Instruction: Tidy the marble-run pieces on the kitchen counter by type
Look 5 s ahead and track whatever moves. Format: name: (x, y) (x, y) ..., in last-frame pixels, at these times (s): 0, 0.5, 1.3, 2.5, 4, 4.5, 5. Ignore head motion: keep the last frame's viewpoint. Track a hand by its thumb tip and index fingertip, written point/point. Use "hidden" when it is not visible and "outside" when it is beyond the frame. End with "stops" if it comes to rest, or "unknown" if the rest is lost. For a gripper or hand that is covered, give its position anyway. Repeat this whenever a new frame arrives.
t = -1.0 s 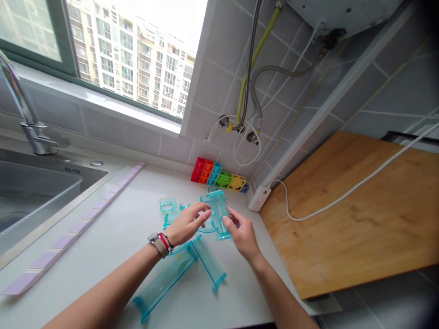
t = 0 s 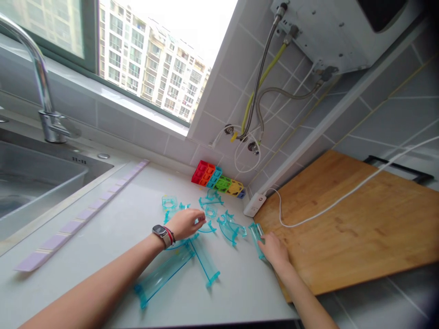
clear teal straight half-tube: (213, 196) (213, 196) (210, 199) (214, 198) (219, 234) (211, 265) (232, 256)
left hand: (204, 221)/(203, 225) (205, 222)/(203, 226) (197, 196)/(197, 202) (197, 196)/(197, 203) (198, 200)/(198, 205) (199, 201)/(199, 205) (213, 219)/(210, 218)
right hand: (261, 241)/(262, 239) (257, 232)/(258, 232) (213, 202)/(210, 199) (212, 202)/(213, 198) (219, 242)/(221, 231) (206, 278)/(214, 270) (222, 264)/(227, 271)

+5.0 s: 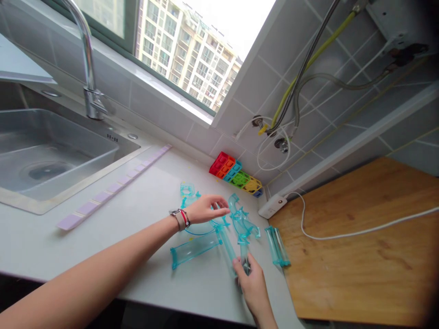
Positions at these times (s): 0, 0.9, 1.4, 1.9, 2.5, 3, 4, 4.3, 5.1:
clear teal straight half-tube: (244, 254) (243, 232) (243, 215) (244, 212) (241, 213) (239, 211) (234, 213) (234, 213) (234, 216)
clear teal straight half-tube: (227, 245) (236, 207) (224, 199) (227, 204) (229, 207) (229, 207) (229, 210) (229, 210) (229, 214)
left hand: (230, 213)/(227, 211) (234, 218)/(239, 209) (227, 191)/(224, 201) (232, 206)/(228, 204) (232, 206)/(227, 205) (232, 207)/(228, 205) (234, 210)/(229, 207) (233, 208)/(227, 208) (237, 213)/(232, 214)
right hand: (234, 260)/(238, 268) (247, 224)/(242, 232) (252, 212)/(238, 213) (245, 212)/(241, 209) (242, 213)/(238, 209) (239, 214)/(237, 210) (236, 215)/(233, 212) stops

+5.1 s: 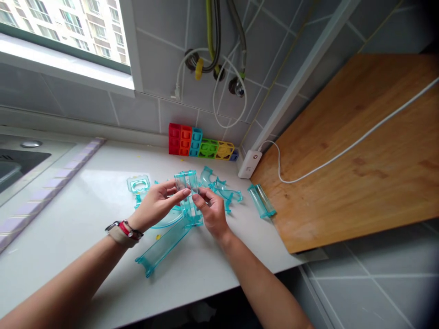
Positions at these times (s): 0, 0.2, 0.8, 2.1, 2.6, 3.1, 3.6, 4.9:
clear teal straight half-tube: (192, 197) (192, 198) (196, 196) (254, 199) (249, 200) (249, 201) stops
clear teal straight half-tube: (186, 197) (188, 198) (192, 196) (253, 200) (248, 201) stops
left hand: (192, 194)/(190, 195) (191, 193)/(191, 196) (192, 194)/(191, 194) (183, 187)/(188, 193) (185, 189)/(188, 196) (182, 186)/(189, 194) (179, 184)/(187, 194) (176, 181)/(186, 193)
right hand: (193, 195)/(191, 194) (195, 195)/(193, 195) (200, 192)/(203, 183) (245, 190)/(250, 187) (244, 196)/(248, 192) (248, 217)/(246, 198) (255, 218)/(250, 202) (232, 216)/(227, 206)

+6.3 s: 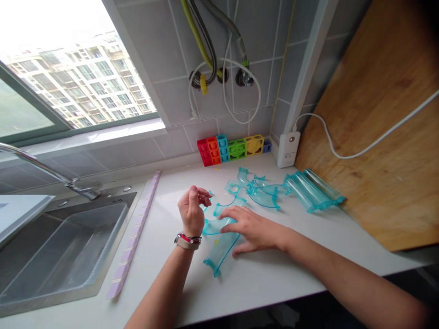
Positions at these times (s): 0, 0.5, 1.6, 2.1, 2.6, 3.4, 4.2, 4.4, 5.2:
clear teal long curved half-tube: (222, 249) (222, 247) (242, 185) (243, 188) (254, 181) (235, 197) stops
clear teal long curved half-tube: (213, 228) (213, 228) (207, 200) (206, 196) (203, 183) (225, 194) (229, 196) stops
left hand: (194, 187)/(207, 196) (197, 187)/(210, 195) (214, 202)/(211, 196) (207, 199)/(208, 197) (203, 185)/(199, 188) (219, 191)/(220, 190) (227, 198)/(224, 193) (228, 199)/(225, 194) (226, 195)/(226, 192)
right hand: (232, 259)/(221, 236) (229, 230)/(227, 232) (246, 190)/(248, 193) (252, 200)/(242, 203) (242, 195)/(247, 200) (229, 221)/(234, 214) (230, 219)/(235, 215) stops

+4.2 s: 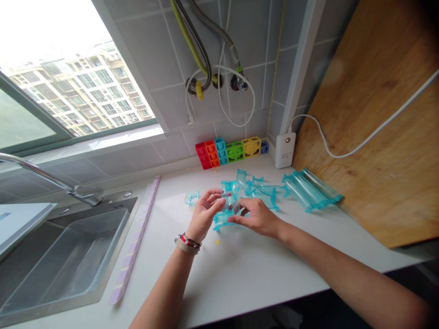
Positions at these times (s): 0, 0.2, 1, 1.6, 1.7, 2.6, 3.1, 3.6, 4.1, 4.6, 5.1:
clear teal long curved half-tube: (233, 199) (233, 199) (232, 199) (228, 203) (228, 201) (227, 192) (228, 191) (229, 191) (228, 191) (237, 210) (240, 220)
clear teal long curved half-tube: (226, 198) (227, 198) (227, 198) (225, 203) (225, 201) (226, 195) (227, 194) (227, 193) (226, 194) (236, 213) (238, 224)
left hand: (225, 200)/(223, 195) (226, 201)/(223, 196) (225, 198)/(224, 195) (221, 195)/(221, 185) (214, 193)/(221, 187) (202, 188)/(211, 185) (204, 189)/(211, 182) (203, 187)/(213, 183) (205, 189)/(210, 184) (215, 198)/(220, 190) (226, 214)/(231, 200)
right hand: (228, 221)/(233, 217) (228, 222)/(233, 217) (228, 223)/(234, 219) (229, 222)/(236, 216) (229, 218)/(237, 214) (251, 191)/(237, 194) (251, 185)/(237, 190) (252, 183)/(239, 190) (253, 185)/(239, 191) (257, 180)/(240, 192) (256, 244)/(245, 217)

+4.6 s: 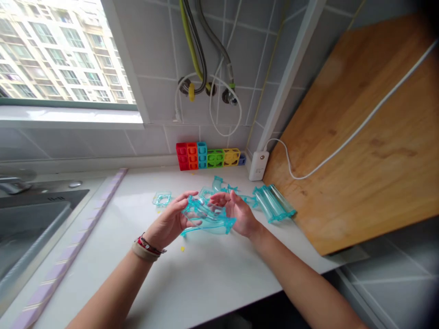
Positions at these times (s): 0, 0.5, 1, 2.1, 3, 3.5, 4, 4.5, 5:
clear teal long curved half-tube: (209, 216) (206, 228) (264, 235) (259, 253) stops
clear teal long curved half-tube: (208, 218) (205, 231) (262, 238) (258, 255) stops
clear teal curved half-tube: (234, 205) (234, 205) (234, 205) (234, 205) (222, 210) (206, 225) (204, 228) stops
clear teal straight half-tube: (243, 200) (243, 200) (243, 200) (243, 200) (226, 213) (214, 222) (234, 197) (229, 200) (224, 204)
left hand: (189, 202)/(195, 194) (198, 219)/(204, 205) (215, 229)/(220, 219) (212, 226)/(215, 226) (196, 208)/(199, 208) (186, 198)/(189, 198) (197, 212)/(203, 210) (197, 214)/(202, 216) (197, 213)/(201, 217)
right hand: (232, 189)/(214, 198) (222, 250)/(216, 223) (274, 247)/(270, 229) (250, 226)/(250, 212) (229, 220)/(222, 206) (213, 239)/(202, 222) (220, 194)/(228, 195) (219, 193)/(227, 189) (205, 245)/(201, 240)

